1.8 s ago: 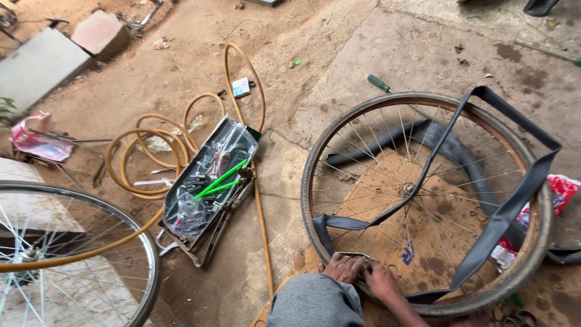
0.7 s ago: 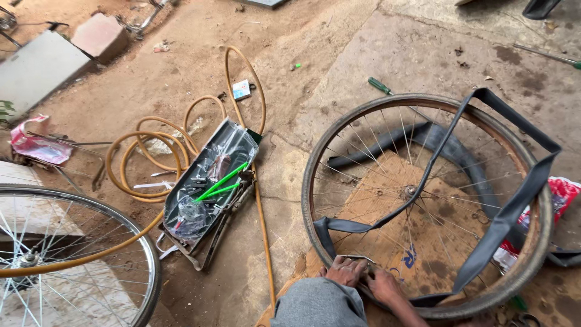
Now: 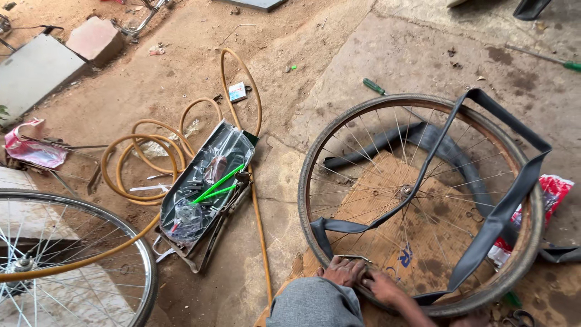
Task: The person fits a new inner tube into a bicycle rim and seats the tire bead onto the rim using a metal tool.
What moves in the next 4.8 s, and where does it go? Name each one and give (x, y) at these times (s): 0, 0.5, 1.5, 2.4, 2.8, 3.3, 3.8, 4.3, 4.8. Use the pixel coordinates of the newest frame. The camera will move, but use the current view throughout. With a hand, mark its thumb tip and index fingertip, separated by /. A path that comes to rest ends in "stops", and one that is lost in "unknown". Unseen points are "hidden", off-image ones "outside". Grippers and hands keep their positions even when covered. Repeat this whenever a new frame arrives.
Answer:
rusty spoked bicycle wheel with tire: (417, 201) (423, 223) (407, 198) (403, 185) (403, 196) (405, 210) (400, 195) (405, 188) (403, 188)
black inner tube with yellow lettering: (507, 206) (511, 243) (472, 279) (455, 262) (457, 274) (449, 294) (444, 283) (473, 262) (468, 273)
left hand: (360, 277)/(360, 263) (335, 276)/(341, 269) (332, 260)/(341, 251) (323, 243)/(324, 239) (315, 250)/(315, 249) (324, 274)/(332, 267) (333, 273)/(344, 255) (333, 249)/(332, 244) (327, 263)/(332, 255)
right hand: (359, 280)/(360, 277) (358, 291)/(361, 285) (376, 312)/(366, 279) (372, 283)/(365, 276) (354, 298)/(345, 297) (346, 300)/(338, 281) (375, 290)/(365, 277) (366, 273)/(356, 271) (371, 263)/(369, 254)

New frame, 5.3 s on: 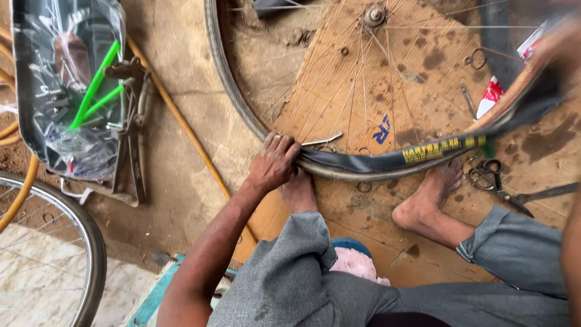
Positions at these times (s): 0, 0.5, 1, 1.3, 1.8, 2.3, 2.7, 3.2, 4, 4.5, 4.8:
rusty spoked bicycle wheel with tire: (376, 18) outside (362, 7) (363, 19) (362, 15) (365, 9) (355, 15) (362, 14) (359, 15) (343, 24) (341, 20)
black inner tube with yellow lettering: (463, 143) (433, 54) outside outside outside outside outside outside (494, 9) outside outside
left hand: (294, 168)/(297, 147) (275, 159)/(279, 141) (293, 169)/(295, 153) (287, 169)/(285, 155) (283, 167)/(284, 157) (285, 163)/(288, 154) (308, 162)/(306, 157) (291, 169)/(296, 150) (294, 165)/(298, 158) (287, 173)/(287, 168) (283, 170)/(281, 167)
right hand: (439, 92)/(446, 75) (356, 161)/(335, 145) (350, 175)/(335, 148) (346, 175)/(328, 151) (338, 181)/(319, 167) (333, 170)/(322, 162) (322, 163)/(323, 158) (328, 151)/(317, 141) (329, 160)/(313, 142) (319, 181)/(305, 157) (315, 186)/(308, 166)

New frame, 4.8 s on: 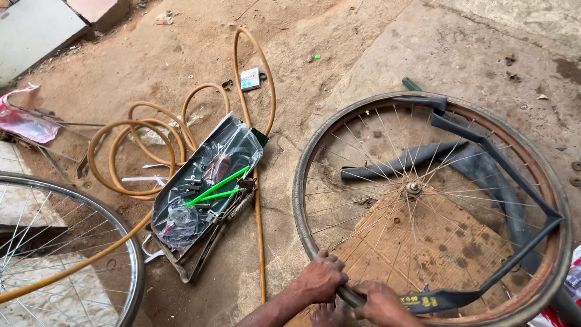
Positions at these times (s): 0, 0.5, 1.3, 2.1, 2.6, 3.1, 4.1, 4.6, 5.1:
rusty spoked bicycle wheel with tire: (425, 202) (420, 200) (421, 205) (426, 198) (415, 197) (411, 201) (412, 185) (423, 202) (425, 215)
black inner tube with yellow lettering: (552, 221) (535, 247) (522, 247) (524, 244) (505, 240) (489, 251) (486, 235) (472, 265) (482, 281)
left hand: (337, 288)/(338, 284) (323, 271)/(333, 261) (338, 280)/(334, 276) (326, 274)/(327, 266) (308, 258)/(319, 247) (327, 281)/(329, 265) (338, 291)/(354, 275) (334, 290)/(346, 267) (330, 296)/(328, 278)
right hand: (359, 321)/(357, 300) (381, 319)/(373, 282) (369, 319)/(365, 296) (353, 308)/(349, 283) (380, 304)/(373, 282) (379, 299)/(368, 290) (376, 293)/(377, 291) (379, 307)/(367, 298) outside/(357, 316)

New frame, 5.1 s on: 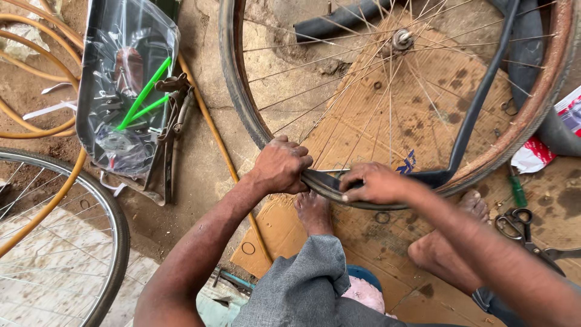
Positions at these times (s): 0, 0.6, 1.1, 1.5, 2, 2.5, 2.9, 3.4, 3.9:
rusty spoked bicycle wheel with tire: (399, 45) (395, 44) (407, 44) (398, 57) (396, 51) (388, 50) (391, 50) (396, 59) (384, 55)
black inner tube with yellow lettering: (474, 109) (471, 102) (477, 100) (454, 97) (455, 84) (467, 136) (475, 134) (482, 143) (458, 159)
left hand: (308, 184)/(299, 169) (301, 177)/(302, 167) (298, 194)/(293, 177) (307, 188)/(309, 182) (295, 182)/(304, 159) (310, 188)/(317, 175) (300, 189)/(302, 181) (314, 195)/(316, 183) (309, 195)/(322, 173)
right hand: (347, 203)/(341, 185) (361, 210)/(359, 186) (369, 220)/(347, 198) (365, 215)/(350, 202) (366, 175)/(365, 167) (393, 209)/(373, 190) (390, 223)/(367, 210) (365, 210)/(349, 197) (357, 190)/(353, 173)

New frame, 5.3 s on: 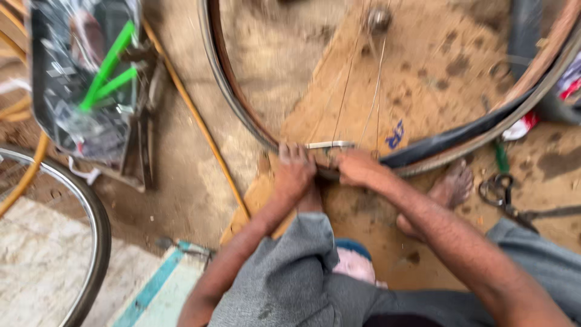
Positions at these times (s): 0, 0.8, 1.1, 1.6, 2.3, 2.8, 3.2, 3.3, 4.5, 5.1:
rusty spoked bicycle wheel with tire: (381, 22) (391, 27) (379, 24) (391, 22) (386, 32) (382, 34) (380, 36) (378, 42) (385, 43) (388, 43)
black inner tube with yellow lettering: (445, 142) (429, 167) (422, 163) (411, 167) (343, 179) (347, 180) (341, 186) (342, 183) hidden hidden
left hand: (310, 165)/(307, 159) (315, 175)/(328, 161) (311, 175)/(312, 167) (311, 172)/(315, 159) (325, 184)/(326, 177) (322, 182)/(329, 170) (322, 188)/(324, 179) (322, 189)/(325, 179) (270, 145)/(263, 139) (304, 172)/(302, 172)
right hand: (346, 174)/(341, 169) (358, 201)/(350, 171) (357, 189)/(337, 169) (345, 184)/(334, 164) (352, 186)/(337, 178) (362, 185)/(354, 176) (366, 190)/(352, 188) (370, 191)/(353, 184) (339, 185)/(330, 179) (306, 166)/(305, 159)

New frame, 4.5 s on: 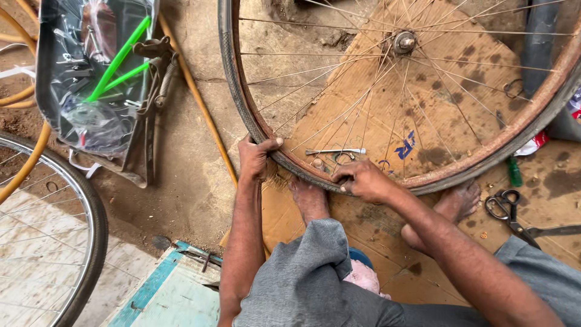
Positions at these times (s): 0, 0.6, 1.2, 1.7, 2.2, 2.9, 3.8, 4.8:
rusty spoked bicycle wheel with tire: (403, 42) (407, 42) (411, 36) (411, 31) (416, 34) (408, 43) (423, 18) (413, 28)
left hand: (276, 139)/(268, 133) (310, 169)/(306, 169) (266, 126)/(272, 127) (265, 112)/(268, 114) (257, 100)/(263, 109) (261, 133)/(276, 140) (275, 107)/(267, 113) (280, 113)/(268, 112)
right hand: (344, 184)/(334, 177) (313, 164)/(312, 157) (322, 184)/(324, 166) (329, 183)/(327, 166) (372, 194)/(368, 180) (314, 178)/(304, 168) (321, 162)/(322, 144) (306, 158)/(303, 151)

